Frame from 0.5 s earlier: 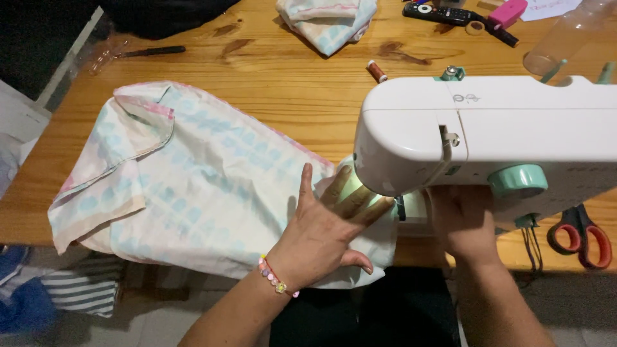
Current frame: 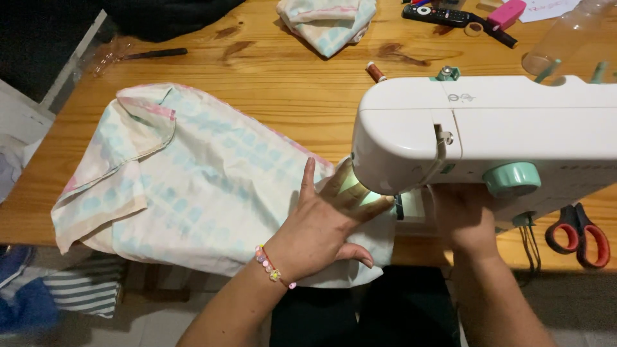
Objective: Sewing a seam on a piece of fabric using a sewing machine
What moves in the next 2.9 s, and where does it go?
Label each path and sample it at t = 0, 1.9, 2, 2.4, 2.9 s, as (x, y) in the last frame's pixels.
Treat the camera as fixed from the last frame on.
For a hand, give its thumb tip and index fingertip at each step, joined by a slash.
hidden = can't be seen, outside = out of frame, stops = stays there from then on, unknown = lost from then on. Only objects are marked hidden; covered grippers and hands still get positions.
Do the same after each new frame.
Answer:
left hand: (372, 270)/(391, 200) (364, 260)/(385, 197) (362, 262)/(386, 198) stops

